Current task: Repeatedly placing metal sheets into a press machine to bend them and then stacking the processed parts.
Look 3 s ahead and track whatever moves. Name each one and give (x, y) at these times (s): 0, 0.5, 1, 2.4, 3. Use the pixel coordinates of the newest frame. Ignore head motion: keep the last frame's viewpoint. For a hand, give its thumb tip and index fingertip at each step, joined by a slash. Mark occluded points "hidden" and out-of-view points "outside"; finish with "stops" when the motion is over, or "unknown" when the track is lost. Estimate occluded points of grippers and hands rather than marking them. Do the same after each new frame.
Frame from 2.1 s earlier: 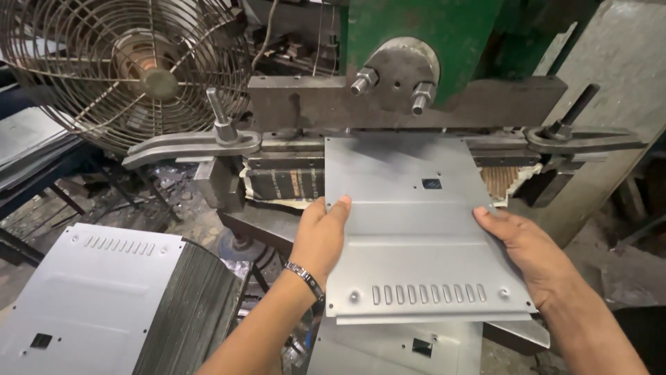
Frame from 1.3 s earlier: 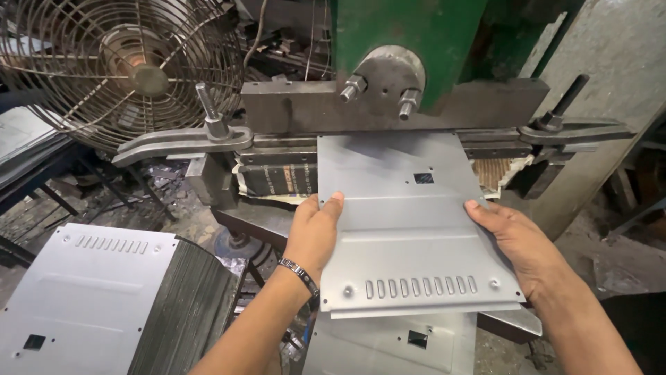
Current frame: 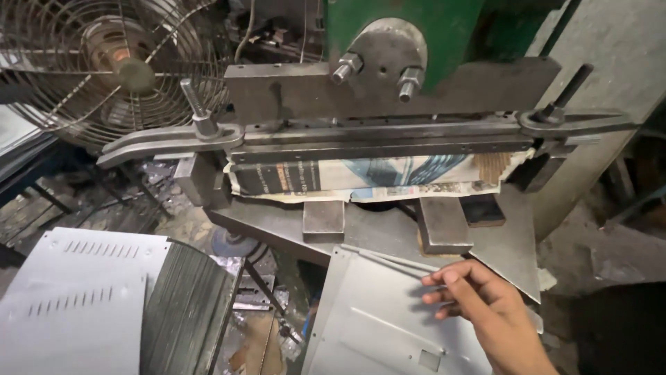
grey vented metal sheet: (190, 280) (301, 249) (405, 220) (336, 250) (405, 217)
right hand: (456, 278)/(440, 283) (418, 280)/(387, 286) (464, 201)/(456, 206) (404, 265)/(394, 255) (476, 221)/(455, 224)

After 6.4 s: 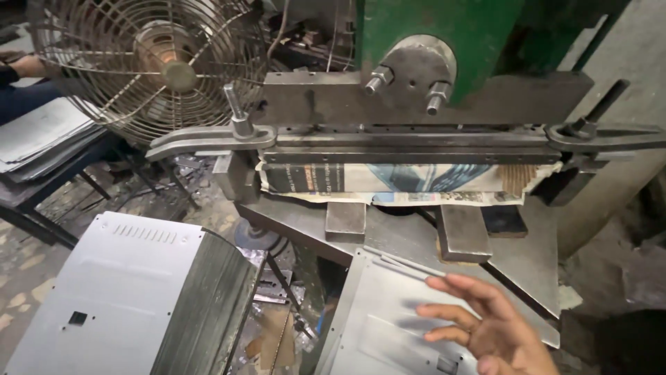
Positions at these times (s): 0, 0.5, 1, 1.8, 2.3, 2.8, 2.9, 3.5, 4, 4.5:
grey vented metal sheet: (117, 294) (192, 300) (241, 304) (431, 225) (438, 223) (435, 228) (420, 231) (395, 253) (432, 217) (436, 220)
right hand: (486, 354)/(454, 278) (440, 346)/(423, 311) (401, 294)/(379, 295) (491, 206)/(483, 217) (492, 204)/(484, 213) (486, 222)/(474, 223) (478, 244)/(469, 238) (438, 251)/(425, 245) (495, 211)/(475, 221) (492, 213)/(471, 222)

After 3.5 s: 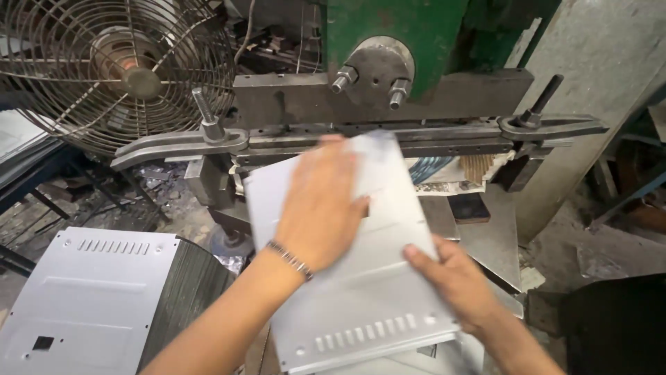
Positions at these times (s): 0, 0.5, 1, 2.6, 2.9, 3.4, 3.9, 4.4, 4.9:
grey vented metal sheet: (349, 250) (391, 215) (394, 218) (380, 338) stops
grey vented metal sheet: (88, 307) (88, 307) (88, 307) hidden (382, 226) (392, 219) (395, 222) (326, 280) (374, 228)
left hand: (372, 205)/(355, 170) (325, 194)/(333, 203) (322, 198)/(325, 201) unknown
right hand: (408, 249)/(396, 244) (459, 208)/(442, 218) (456, 210)/(438, 219) (417, 268)/(388, 282) (444, 196)/(434, 202) (443, 182)/(439, 192) (455, 185)/(443, 187) (488, 203)/(427, 227) (438, 246)/(427, 237)

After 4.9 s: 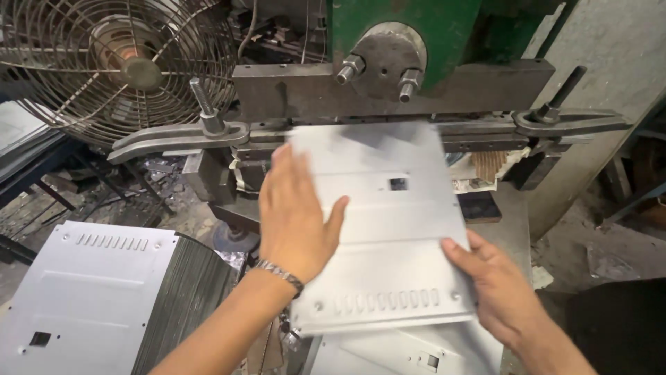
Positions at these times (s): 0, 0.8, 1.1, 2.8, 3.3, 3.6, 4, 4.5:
grey vented metal sheet: (377, 227) (409, 216) (409, 216) (389, 344) stops
grey vented metal sheet: (85, 304) (85, 304) (85, 304) (85, 304) (6, 372) (265, 276) (367, 239) (414, 219)
left hand: (347, 203)/(314, 159) (343, 195)/(350, 196) (342, 195)/(349, 195) unknown
right hand: (442, 245)/(431, 236) (478, 227)/(464, 230) (477, 227)/(463, 233) (510, 266)/(497, 270) (478, 276)/(463, 281) (424, 283)/(413, 295) (417, 222)/(405, 231) (466, 202)/(456, 210)

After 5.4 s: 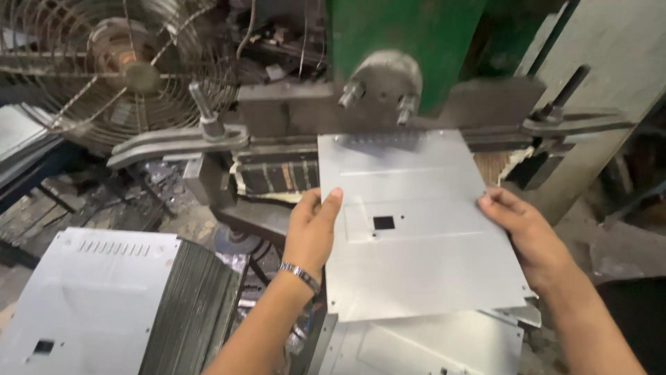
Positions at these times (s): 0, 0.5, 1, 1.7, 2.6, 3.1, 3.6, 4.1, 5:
grey vented metal sheet: (414, 219) (339, 284) (402, 223) (409, 221) (409, 222) (430, 270) (405, 334) stops
grey vented metal sheet: (88, 310) (88, 310) (88, 310) (88, 310) (88, 310) (88, 310) (88, 310) (104, 358) (406, 216)
left hand: (339, 194)/(344, 203) (438, 212)/(396, 234) (343, 193)/(313, 185) (340, 184)/(341, 185) (335, 187)/(333, 184) (344, 241)/(344, 230) (3, 297)/outside outside (339, 211)/(352, 213)
right hand: (481, 202)/(476, 205) (467, 239)/(414, 257) (468, 233)/(454, 237) (475, 225)/(460, 229) (479, 224)/(461, 221) (501, 288)/(495, 298) (595, 283)/(571, 284) (481, 272)/(462, 281) (470, 205)/(459, 215)

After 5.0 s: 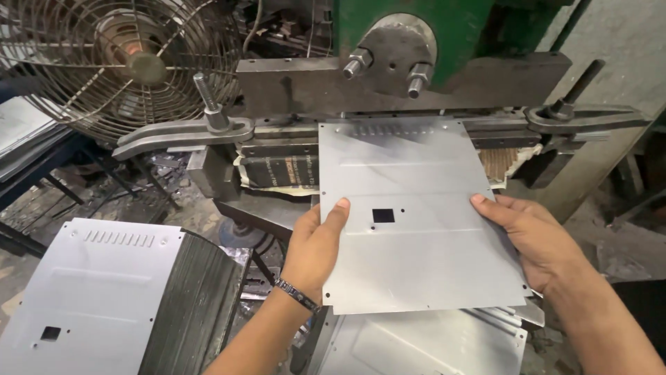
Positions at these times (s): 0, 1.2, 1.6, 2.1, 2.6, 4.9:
grey vented metal sheet: (411, 210) (389, 272) (354, 254) (412, 213) (413, 212) (422, 310)
left hand: (344, 203)/(357, 205) (332, 165)/(333, 198) (418, 211)/(413, 175) (346, 173)/(345, 168) (349, 176)/(352, 170) (5, 326)/(9, 347)
right hand: (477, 200)/(465, 209) (534, 208)/(469, 236) (427, 246)/(409, 241) (485, 204)/(465, 211) (487, 204)/(467, 212) unknown

